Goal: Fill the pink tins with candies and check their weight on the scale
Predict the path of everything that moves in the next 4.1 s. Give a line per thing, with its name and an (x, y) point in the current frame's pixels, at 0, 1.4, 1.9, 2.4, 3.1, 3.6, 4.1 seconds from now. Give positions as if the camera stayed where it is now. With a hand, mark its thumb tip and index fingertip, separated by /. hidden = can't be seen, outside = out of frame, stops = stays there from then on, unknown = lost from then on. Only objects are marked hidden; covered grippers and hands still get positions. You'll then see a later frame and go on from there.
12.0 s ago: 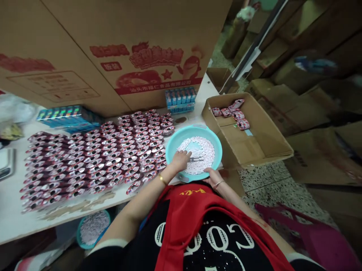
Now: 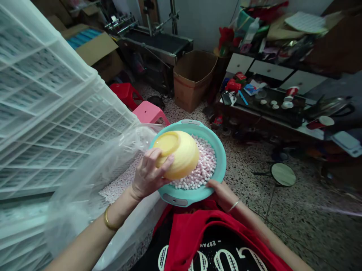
yellow plastic bowl: (176, 154) (163, 170) (144, 181) (123, 171) (179, 144) (139, 156) (150, 176)
left hand: (173, 174)/(176, 159) (155, 168)/(160, 165) (132, 184)/(140, 176) (104, 178)/(112, 164) (174, 162)/(174, 133) (144, 180)/(113, 159) (158, 173)/(153, 171)

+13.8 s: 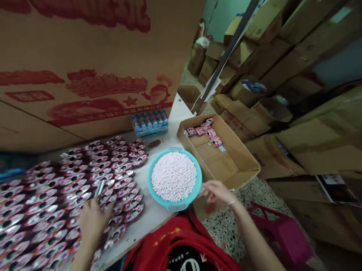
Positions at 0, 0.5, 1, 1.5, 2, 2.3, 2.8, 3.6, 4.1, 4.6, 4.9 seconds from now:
narrow metal scoop: (99, 190) (110, 186) (120, 182) (177, 178) (179, 180) (194, 174) (210, 166) (183, 176) (211, 166) (184, 175) (191, 173)
pink candy tin: (216, 142) (215, 141) (209, 151) (200, 168) (194, 168) (190, 168) (187, 170) (195, 170) (186, 171) (189, 172) (188, 170)
right hand: (204, 184)/(205, 187) (218, 142)/(221, 140) unknown

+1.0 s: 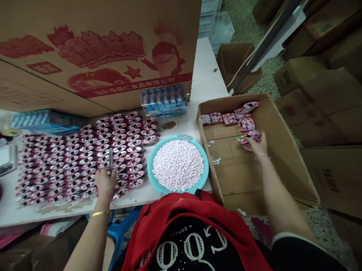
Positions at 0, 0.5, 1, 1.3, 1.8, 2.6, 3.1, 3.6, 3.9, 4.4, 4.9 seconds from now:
narrow metal scoop: (111, 160) (155, 180) (153, 185) (157, 194) (164, 207) (158, 183) (166, 207) (160, 181) (156, 191) (162, 198) (143, 138)
pink candy tin: (231, 149) (208, 167) (201, 164) (196, 162) (191, 164) (202, 167) (190, 164) (193, 167) (192, 163) (183, 167) (138, 145)
left hand: (117, 169)/(113, 170) (160, 178)/(161, 177) (162, 176)/(162, 173) (162, 180)/(162, 175) (161, 179)/(163, 179) (165, 174)/(165, 170) (160, 179)/(164, 179) (160, 173)/(159, 172) (158, 180)/(158, 176) (161, 180)/(161, 170) (141, 147)/(139, 140)

